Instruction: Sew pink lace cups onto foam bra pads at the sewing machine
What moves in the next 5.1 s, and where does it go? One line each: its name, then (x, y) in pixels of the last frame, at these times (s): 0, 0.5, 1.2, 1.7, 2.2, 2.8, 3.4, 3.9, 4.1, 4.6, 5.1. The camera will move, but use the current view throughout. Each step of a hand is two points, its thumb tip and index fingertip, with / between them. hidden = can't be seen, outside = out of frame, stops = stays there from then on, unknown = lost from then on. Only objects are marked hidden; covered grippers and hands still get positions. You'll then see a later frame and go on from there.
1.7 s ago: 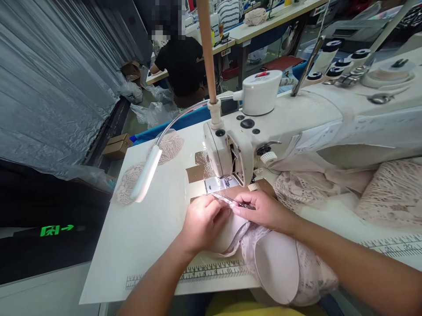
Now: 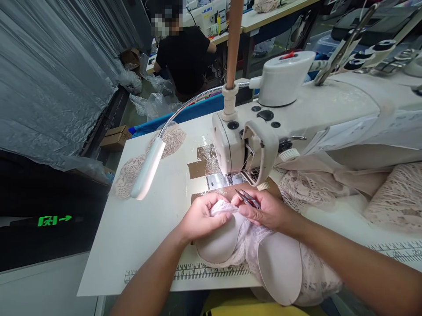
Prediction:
pink lace bra with foam pads: (251, 244) (255, 242) (253, 246) (254, 247) (256, 249) (252, 246) (250, 240) (252, 241) (243, 254) (252, 244) (253, 249)
black thread snips: (248, 199) (253, 197) (231, 204) (231, 204) (228, 204) (242, 206) (232, 200) (232, 201) (228, 241) (244, 201) (244, 208)
left hand: (233, 216)/(229, 210) (226, 211)/(216, 208) (224, 205)/(232, 206) (224, 205)/(233, 207) (227, 206)/(233, 214) (229, 208)/(233, 208) (222, 202)/(227, 202) (225, 202)/(229, 202) (226, 200)/(226, 205) (229, 208)/(230, 205) (220, 213)/(217, 192)
right hand: (235, 208)/(236, 210) (244, 203)/(241, 201) (241, 208)/(229, 196) (240, 207)/(231, 193) (240, 210)/(227, 199) (237, 207)/(228, 190) (239, 204)/(230, 190) (239, 204)/(231, 189) (239, 233)/(224, 225) (236, 203)/(235, 203) (236, 208)/(240, 214)

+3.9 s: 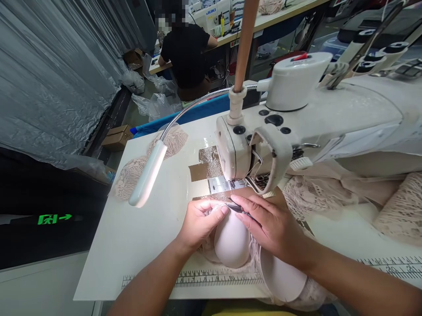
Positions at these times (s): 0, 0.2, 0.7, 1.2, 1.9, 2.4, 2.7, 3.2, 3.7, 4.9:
pink lace bra with foam pads: (256, 251) (245, 264) (256, 254) (257, 259) (255, 258) (253, 261) (252, 268) (252, 261) (254, 259) (254, 256)
black thread snips: (235, 207) (230, 250) (248, 208) (247, 215) (249, 205) (248, 207) (233, 216) (258, 206) (247, 215) (241, 205)
left hand: (227, 208)/(232, 208) (229, 206)/(228, 210) (232, 215)/(232, 211) (222, 219)/(219, 197) (219, 205)/(215, 213) (217, 204)/(215, 210) (212, 202)/(215, 201) (214, 211)/(209, 220) (222, 214)/(217, 224) (223, 209)/(218, 221)
right hand: (242, 210)/(234, 194) (242, 241)/(227, 234) (239, 209)/(238, 209) (239, 214)/(243, 220) (242, 206)/(235, 199) (240, 207)/(234, 202) (226, 220)/(222, 214) (251, 210)/(246, 202) (246, 219)/(239, 214) (241, 205)/(236, 200)

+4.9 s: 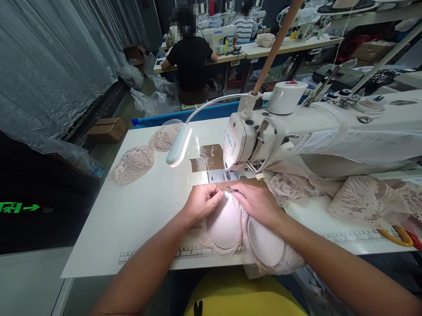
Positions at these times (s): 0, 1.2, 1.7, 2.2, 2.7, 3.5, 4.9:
pink lace bra with foam pads: (245, 230) (242, 220) (240, 217) (240, 216) (242, 216) (238, 213) (239, 212)
black thread snips: (236, 191) (275, 188) stops
left hand: (223, 192)/(217, 202) (225, 192)/(226, 179) (225, 191)/(229, 182) (228, 190)/(228, 184) (228, 190)/(229, 184) (199, 174)/(199, 182) (210, 191)/(202, 193)
right hand: (236, 191)/(231, 189) (242, 190)/(232, 187) (243, 190)/(234, 189) (244, 192)/(233, 188) (245, 191)/(235, 190) (237, 198)/(234, 200) (251, 191)/(242, 193)

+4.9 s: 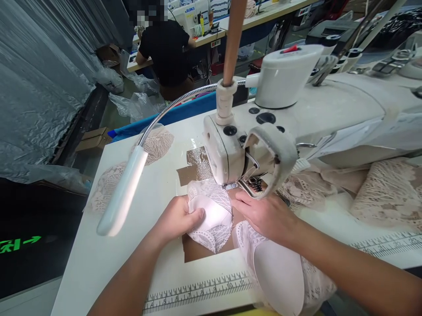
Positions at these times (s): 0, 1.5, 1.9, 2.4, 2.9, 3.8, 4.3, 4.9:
left hand: (202, 211)/(193, 214) (214, 194)/(215, 201) (227, 205)/(227, 206) (191, 203)/(180, 213) (208, 211)/(206, 209) (200, 204)/(201, 197) (196, 206)/(197, 198) (193, 209)/(193, 204)
right hand: (252, 205)/(241, 207) (243, 206)/(229, 202) (245, 205)/(233, 205) (235, 222)/(234, 225) (244, 205)/(237, 210) (246, 202)/(233, 202) (249, 201)/(246, 209) (244, 214)/(230, 213)

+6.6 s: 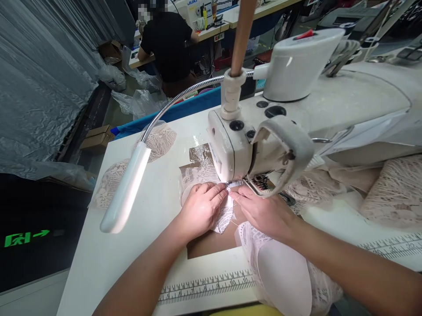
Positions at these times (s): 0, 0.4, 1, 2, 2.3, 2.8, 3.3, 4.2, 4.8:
pink lace bra with foam pads: (243, 234) (243, 232) (242, 230) (249, 281) (261, 312) (268, 295) (270, 306) (258, 301) (254, 315)
black thread snips: (286, 198) (286, 198) (286, 198) (286, 198) (286, 198) (286, 198) (286, 198) (263, 218) (244, 233)
left hand: (220, 202)/(228, 193) (217, 199)/(228, 190) (216, 196)/(220, 185) (206, 215)/(200, 224) (239, 239)/(222, 224) (219, 224)/(213, 214) (216, 234)/(219, 244) (224, 228)/(220, 223) (224, 231)/(227, 225)
right hand: (248, 198)/(234, 196) (247, 198)/(232, 197) (246, 198)/(230, 194) (241, 214)/(229, 204) (236, 224)/(242, 231) (242, 219)/(246, 224) (248, 224)/(244, 233) unknown

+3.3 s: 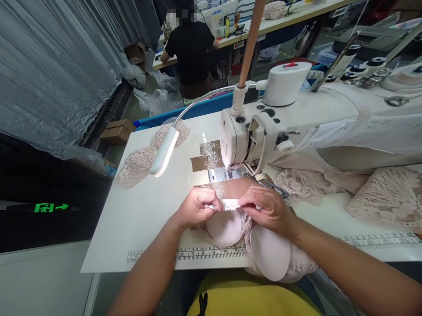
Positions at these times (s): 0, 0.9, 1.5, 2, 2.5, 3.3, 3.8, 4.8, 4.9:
pink lace bra with foam pads: (249, 233) (242, 235) (238, 243) (235, 251) (237, 247) (134, 151) (145, 156) (166, 153) (166, 153)
black thread snips: (276, 190) (252, 197) (240, 201) (232, 204) (295, 225) (165, 155) (296, 202) (351, 232) (386, 208)
pink lace and mesh fabric piece: (303, 183) (303, 183) (303, 183) (303, 183) (303, 183) (303, 183) (303, 183) (299, 216) (306, 216)
left hand: (217, 208)/(219, 215) (224, 203)/(221, 202) (224, 204)/(227, 203) (226, 209)/(214, 214) (212, 220)/(210, 221) (141, 168)/(136, 159) (152, 179)/(148, 169) (309, 197)/(297, 184) (299, 194)/(292, 181)

